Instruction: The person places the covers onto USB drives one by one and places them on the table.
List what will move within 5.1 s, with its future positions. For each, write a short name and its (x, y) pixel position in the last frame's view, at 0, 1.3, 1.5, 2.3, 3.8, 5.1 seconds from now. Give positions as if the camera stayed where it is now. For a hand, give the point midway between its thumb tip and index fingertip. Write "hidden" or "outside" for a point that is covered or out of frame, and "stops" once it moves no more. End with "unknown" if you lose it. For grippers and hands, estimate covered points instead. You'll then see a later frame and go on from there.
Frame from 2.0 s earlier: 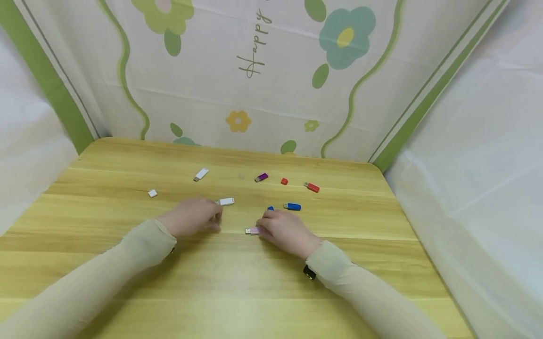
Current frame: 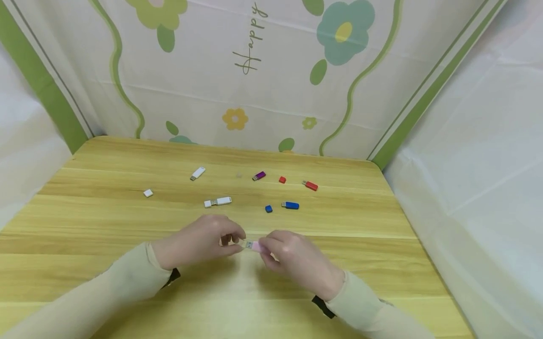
left hand: (241, 248) (248, 252) (247, 251) (248, 250) (247, 255) (250, 258)

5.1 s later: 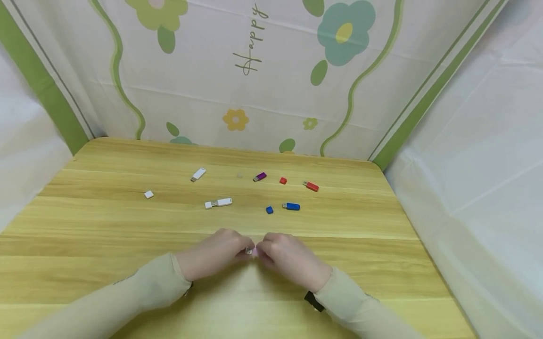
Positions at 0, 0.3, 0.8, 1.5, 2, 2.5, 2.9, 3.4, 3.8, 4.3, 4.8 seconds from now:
pink USB drive: (255, 251) (256, 244) (257, 236) (257, 236) (256, 236) (258, 235) stops
clear USB cap: (249, 251) (250, 243) (252, 236) stops
blue USB cap: (269, 210) (269, 210) (269, 210) (269, 210) (269, 210) (269, 210) (269, 210) (271, 208) (271, 207) (258, 209) (244, 211)
left hand: (251, 260) (252, 249) (251, 239) (243, 235) (243, 235) (252, 238) (260, 223) (271, 212) (271, 212) (264, 215) (243, 218)
right hand: (257, 257) (258, 250) (258, 240) (259, 237) (256, 237) (258, 239) (282, 215) (292, 208) (290, 209) (294, 212) (293, 220)

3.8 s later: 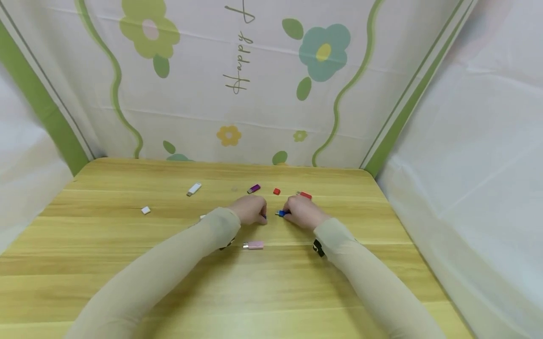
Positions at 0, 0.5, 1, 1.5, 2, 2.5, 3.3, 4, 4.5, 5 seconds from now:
blue USB drive: (283, 214) (284, 215) (286, 222) (270, 241) (259, 254) (252, 261) (248, 262) (247, 262) (246, 259) (246, 256)
blue USB cap: (264, 218) (251, 219) (236, 221) (220, 243) (229, 254) (230, 259) (235, 260) (237, 261) (239, 259) (239, 257)
left hand: (264, 222) (258, 225) (236, 229) (218, 249) (228, 259) (229, 263) (234, 267) (237, 269) (239, 267) (238, 261)
right hand: (283, 219) (287, 221) (285, 228) (269, 246) (258, 258) (252, 265) (249, 266) (248, 267) (249, 263) (248, 258)

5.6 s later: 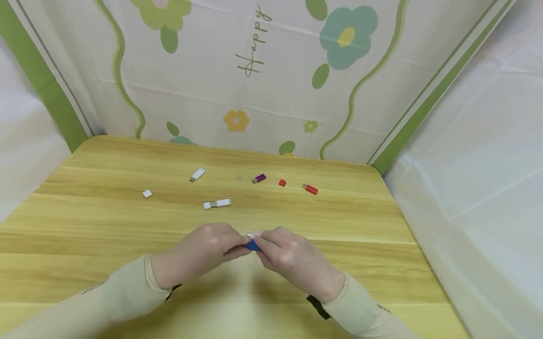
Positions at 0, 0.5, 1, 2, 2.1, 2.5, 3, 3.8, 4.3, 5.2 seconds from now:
blue USB drive: (255, 246) (256, 240) (255, 237) (261, 216) (263, 213) (265, 210) (266, 215) (263, 218) stops
blue USB cap: (249, 245) (246, 237) (247, 236) (253, 216) (255, 213) (259, 211) (260, 216) stops
left hand: (252, 249) (245, 243) (244, 243) (252, 226) (254, 222) (258, 216) (258, 220) (257, 222) (257, 222) (279, 184)
right hand: (256, 246) (255, 243) (253, 243) (259, 222) (260, 219) (263, 216) (262, 220) (260, 223) (261, 225) (307, 187)

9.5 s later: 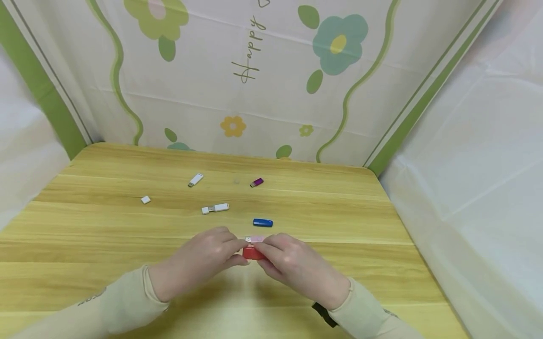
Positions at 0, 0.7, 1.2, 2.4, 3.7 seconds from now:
red USB drive: (257, 253) (253, 256) (253, 252) (279, 206) (278, 200)
red USB cap: (247, 252) (245, 255) (246, 252) (272, 206) (274, 200)
left hand: (245, 258) (241, 262) (242, 259) (270, 212) (272, 203)
right hand: (254, 257) (250, 258) (252, 253) (274, 212) (277, 206)

